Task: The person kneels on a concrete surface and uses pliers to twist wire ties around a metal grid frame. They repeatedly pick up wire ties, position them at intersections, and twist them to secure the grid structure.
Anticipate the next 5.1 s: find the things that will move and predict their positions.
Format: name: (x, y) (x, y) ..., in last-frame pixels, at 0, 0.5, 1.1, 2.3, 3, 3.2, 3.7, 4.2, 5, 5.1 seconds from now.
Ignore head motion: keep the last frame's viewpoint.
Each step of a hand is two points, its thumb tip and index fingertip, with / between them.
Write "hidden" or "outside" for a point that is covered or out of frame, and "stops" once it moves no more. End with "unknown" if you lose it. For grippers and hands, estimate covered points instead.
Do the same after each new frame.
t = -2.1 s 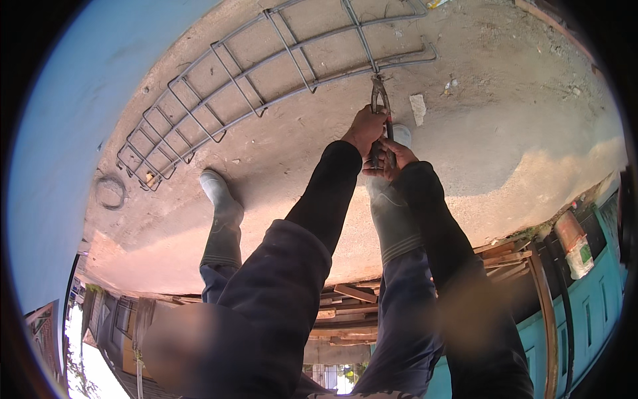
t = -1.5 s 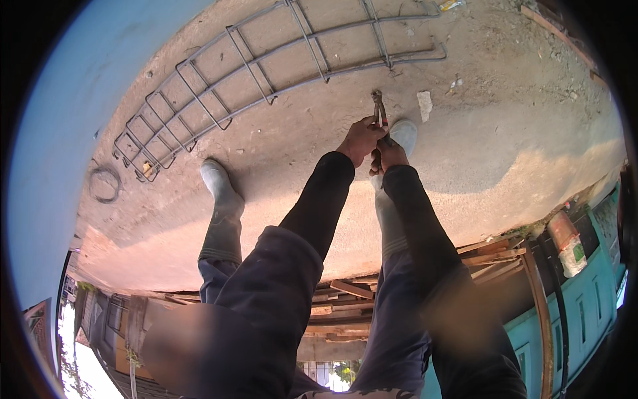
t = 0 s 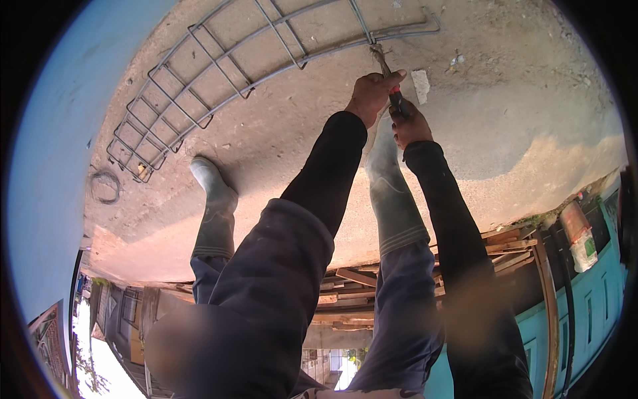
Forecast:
long metal pliers: (391, 82) (403, 80) (391, 95) (332, 114) (303, 140) (294, 148) stops
coil of tie wire: (105, 188) (105, 188) (105, 188) (105, 188) (105, 188) (105, 188) (105, 188) (116, 191) (128, 315) (128, 319)
left hand: (401, 75)/(397, 85) (412, 63)/(409, 73) (404, 66)/(400, 77) (319, 142)/(315, 137) (153, 240)/(157, 229) (135, 252)/(135, 244) (132, 258)/(131, 253) (132, 251)/(134, 245) (131, 320)/(133, 312) (132, 326)/(132, 315)
right hand: (390, 109)/(390, 103) (410, 106)/(415, 117) (395, 117)/(394, 119) (357, 133)/(360, 151) (167, 173)/(171, 169) (134, 179)/(139, 175) (118, 168)/(115, 145) (118, 178)/(117, 162) (143, 319)/(135, 312) (145, 327)/(135, 318)

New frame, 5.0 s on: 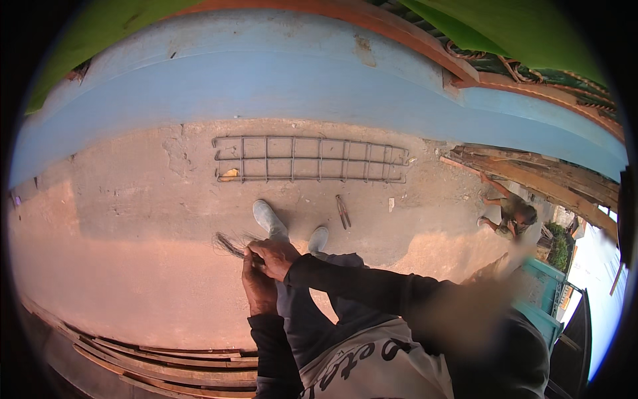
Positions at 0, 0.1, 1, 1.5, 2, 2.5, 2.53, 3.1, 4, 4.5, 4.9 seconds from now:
coil of tie wire: (237, 248) (246, 246) (307, 215) (319, 199) (193, 214) (141, 193) stops
single strand of tie wire: hidden hidden hidden (423, 274) (431, 278) (439, 281) (419, 287) (338, 285) (497, 295) (497, 292) (498, 286)
left hand: (244, 254)/(260, 243) (261, 252)/(274, 239) (391, 283)/(394, 267) (422, 265)/(421, 263) (217, 284)/(225, 277) (281, 262)/(271, 258) (319, 277)/(308, 266) (263, 207)/(270, 181) (495, 316)/(483, 304) (505, 304)/(493, 296) (509, 301)/(493, 295)
right hand: (255, 261)/(252, 249) (271, 262)/(266, 247) (406, 282)/(396, 275) (434, 262)/(421, 260) (562, 276)/(557, 277) (462, 288)/(453, 278) (448, 293)/(438, 283) (395, 314)/(388, 309) (524, 262)/(526, 235) (512, 274)/(514, 245) (504, 274)/(498, 257)

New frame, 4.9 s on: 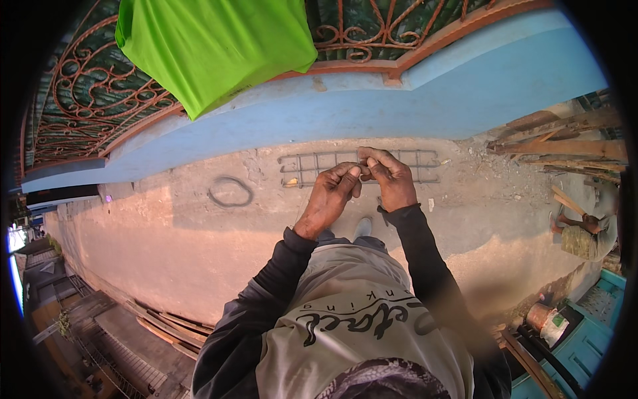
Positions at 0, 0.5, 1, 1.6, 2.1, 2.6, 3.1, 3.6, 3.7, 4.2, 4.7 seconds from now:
single strand of tie wire: (363, 167) (356, 166) (358, 176) (357, 184) (352, 176) (343, 176) (340, 177) hidden hidden hidden (313, 169)
left hand: (361, 168)/(368, 177) (355, 170)/(362, 175) (355, 180)/(356, 183) (349, 182)/(352, 182) (344, 181)/(347, 181) (336, 179)/(340, 178) (332, 181)/(335, 181) (330, 175)/(334, 176) (324, 174)/(328, 176) (315, 174)/(315, 175) (301, 169)/(304, 172)
right hand: (372, 161)/(361, 151) (364, 162)/(357, 160) (367, 164)/(362, 165) (364, 175)/(363, 176) (369, 167)/(365, 167) (359, 165)/(357, 165) (356, 179)/(353, 169) (341, 169)/(341, 172) (338, 165)/(336, 171) (329, 180)/(329, 170) (316, 180)/(316, 168)

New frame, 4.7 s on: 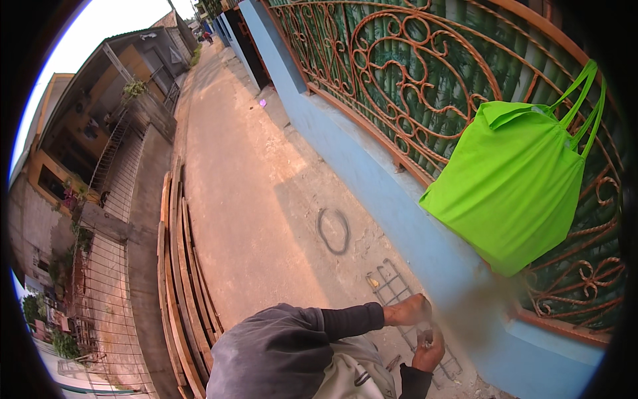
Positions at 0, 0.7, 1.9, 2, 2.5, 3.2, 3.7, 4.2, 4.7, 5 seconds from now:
single strand of tie wire: (431, 325) (428, 320) (418, 327) (417, 329) (414, 327) (415, 332) (416, 336) (409, 319) (400, 332) (398, 324)
left hand: (426, 317)/(424, 319) (427, 313)/(425, 312) (416, 322)/(416, 322) (416, 321)/(417, 321) (411, 323)/(412, 324) (419, 331)/(417, 332) (414, 328)/(412, 328) (418, 291)/(418, 285) (416, 288)/(409, 296) (399, 252)/(401, 261)
right hand: (423, 332)/(431, 326) (431, 328)/(433, 326) (423, 334)/(422, 331) (420, 335)/(423, 330) (416, 334)/(417, 333) (422, 340)/(426, 329) (427, 347)/(426, 344) (412, 355)/(409, 352) (398, 365)/(398, 361) (398, 379)/(397, 379)

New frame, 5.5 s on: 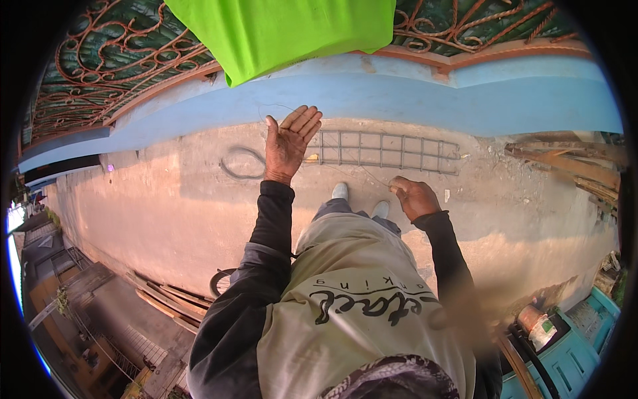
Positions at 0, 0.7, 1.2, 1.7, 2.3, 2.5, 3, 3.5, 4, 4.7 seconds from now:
single strand of tie wire: (359, 166) (344, 176) (326, 181) (318, 210) (312, 198) (315, 236) (307, 239) (336, 229) (356, 218) (448, 192)
left hand: (265, 119)/(306, 110) (328, 132)/(325, 152) (253, 139)/(260, 161) (236, 198)/(252, 215) (241, 204)/(256, 218) (235, 205)/(249, 221) (237, 207)/(250, 221) (239, 205)/(249, 217) (246, 197)/(253, 208) (348, 196)/(344, 204)
right hand: (397, 191)/(394, 187) (375, 205)/(374, 199) (401, 202)/(399, 200) (389, 194)/(393, 191) (402, 170)/(399, 177) (402, 222)/(404, 221) (415, 242)/(417, 244) (454, 234)/(451, 242) (476, 220)/(470, 227) (539, 171)/(534, 165)

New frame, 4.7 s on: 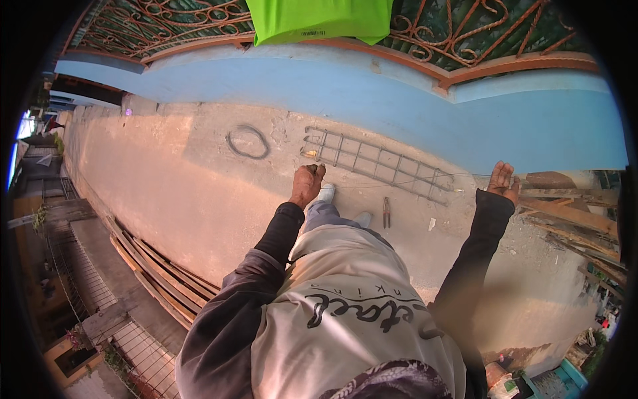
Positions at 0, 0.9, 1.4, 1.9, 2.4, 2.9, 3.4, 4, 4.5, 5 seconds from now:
single strand of tie wire: (419, 180) (419, 169) (365, 193) (376, 169) (360, 185) (369, 181) (365, 172) (358, 164) (370, 159) (359, 161)
left hand: (321, 166)/(317, 176) (364, 176)/(359, 191) (340, 159)/(334, 171) (361, 190)/(356, 198) (351, 156)/(344, 165) (355, 156)/(347, 163) (359, 151)/(363, 156) (348, 150)/(351, 153) (350, 142)/(354, 148) (344, 134)/(343, 141)
right hand: (519, 178)/(514, 172) (491, 140)/(484, 133) (402, 214)/(400, 216) (413, 140)/(406, 144) (374, 196)/(374, 196) (389, 192)/(384, 193) (377, 191)/(376, 180) (367, 180)/(366, 174) (387, 168)/(382, 177) (379, 160)/(380, 147)

